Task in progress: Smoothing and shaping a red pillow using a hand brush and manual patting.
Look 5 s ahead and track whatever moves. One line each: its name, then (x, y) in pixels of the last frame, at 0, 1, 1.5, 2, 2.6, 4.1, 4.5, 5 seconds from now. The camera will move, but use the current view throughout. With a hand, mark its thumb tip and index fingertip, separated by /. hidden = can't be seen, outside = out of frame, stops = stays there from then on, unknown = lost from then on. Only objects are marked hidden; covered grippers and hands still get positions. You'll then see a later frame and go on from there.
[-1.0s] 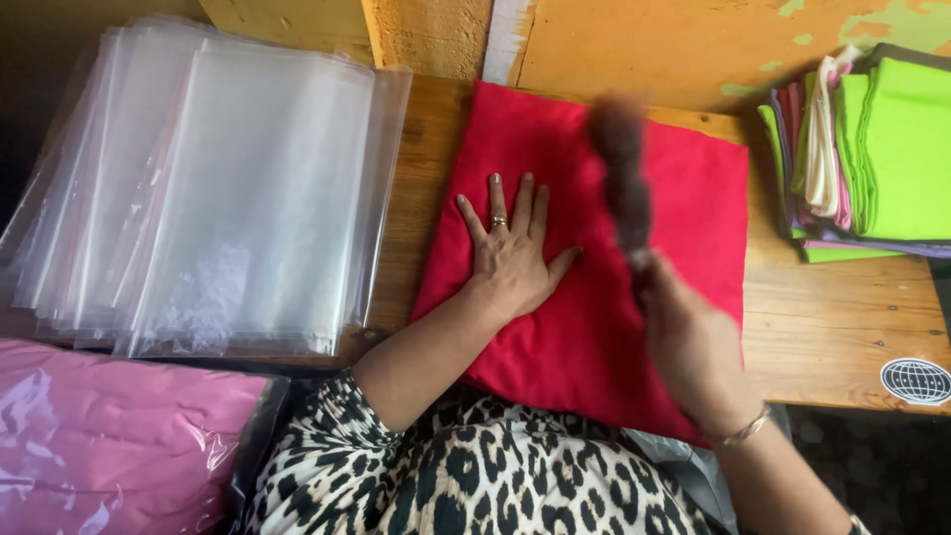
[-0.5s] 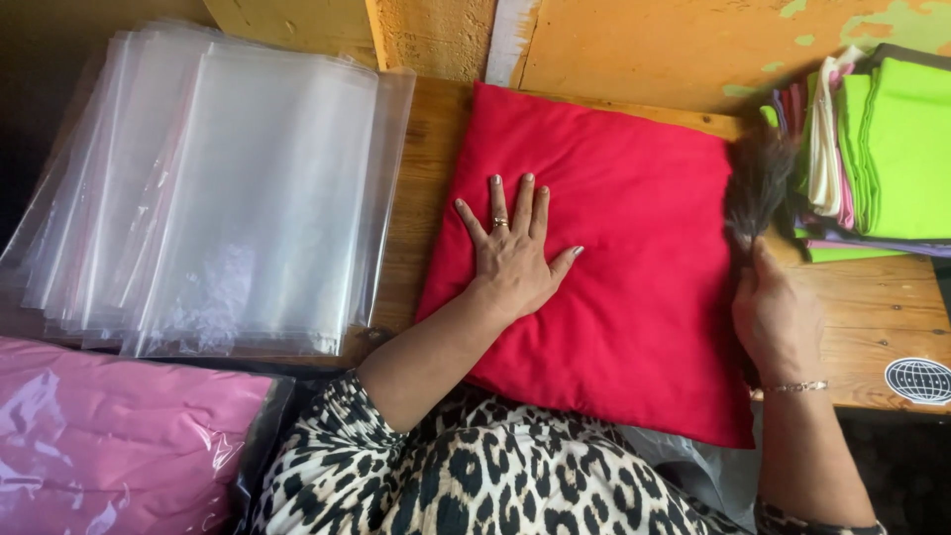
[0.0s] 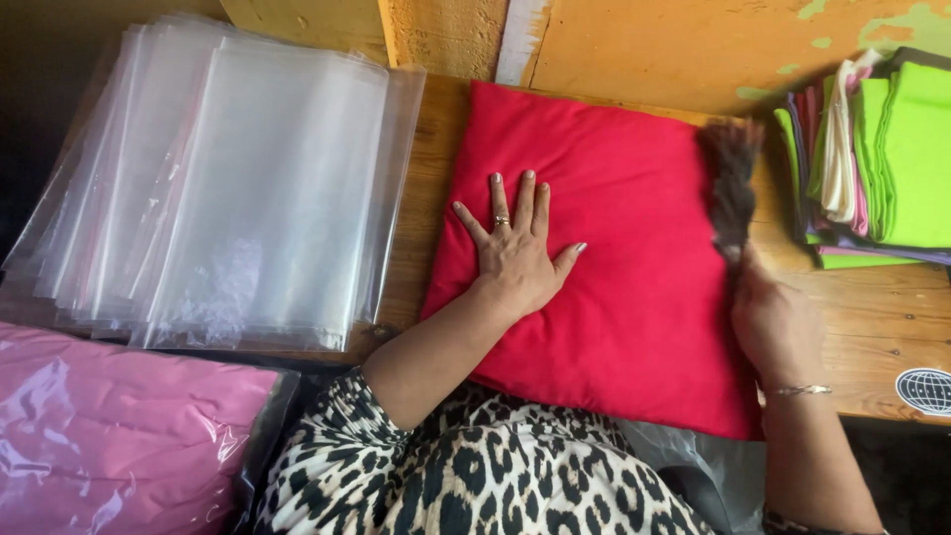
red square pillow: (591, 256) (591, 256) (591, 256) (599, 247) (607, 250) (601, 247) (610, 249) (599, 249)
dark brown hand brush: (734, 262) (691, 265) (763, 290) (679, 258) (696, 252) (698, 253) (623, 274) (759, 256)
left hand: (584, 243)/(543, 182) (580, 235)/(546, 181) (591, 253)/(572, 199) (612, 364)/(615, 321) (620, 359)/(633, 325) (566, 348)/(541, 336) (596, 203)/(567, 148) (581, 227)/(557, 168)
right hand: (744, 286)/(743, 248) (695, 301)/(696, 261) (759, 314)/(766, 301) (685, 281)/(685, 248) (701, 276)/(708, 237) (700, 267)/(711, 238) (644, 298)/(642, 260) (751, 267)/(754, 250)

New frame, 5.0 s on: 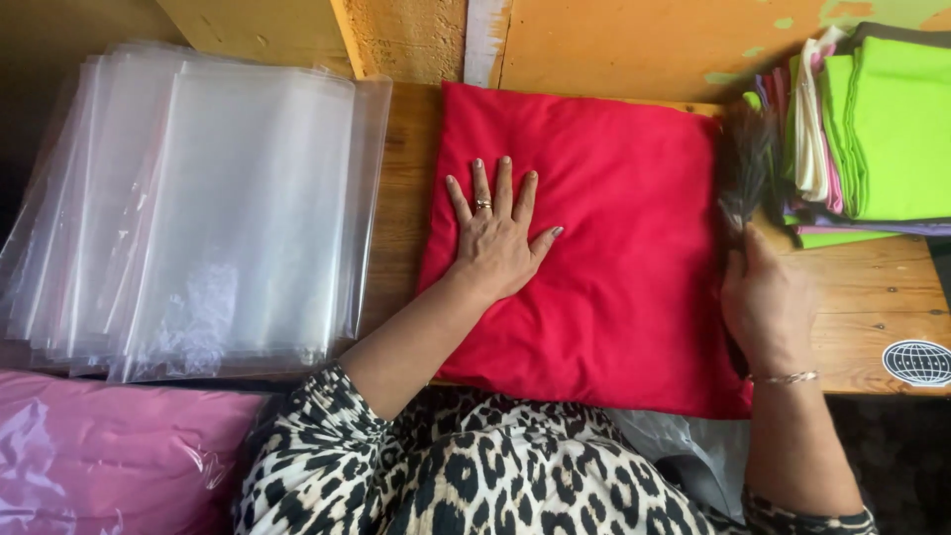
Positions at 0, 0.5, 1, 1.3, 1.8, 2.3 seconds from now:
dark brown hand brush: (739, 241) (692, 219) (644, 225) (756, 213) (747, 211) (747, 211)
left hand: (559, 226)/(532, 168) (552, 235)/(529, 178) (546, 233)/(512, 176) (552, 231)/(521, 169) (568, 247)/(561, 192) (523, 219)/(503, 165)
right hand: (732, 253)/(734, 235) (701, 229)/(697, 199) (662, 249)/(652, 214) (750, 220)/(763, 203) (590, 246)/(617, 196) (597, 249)/(619, 201)

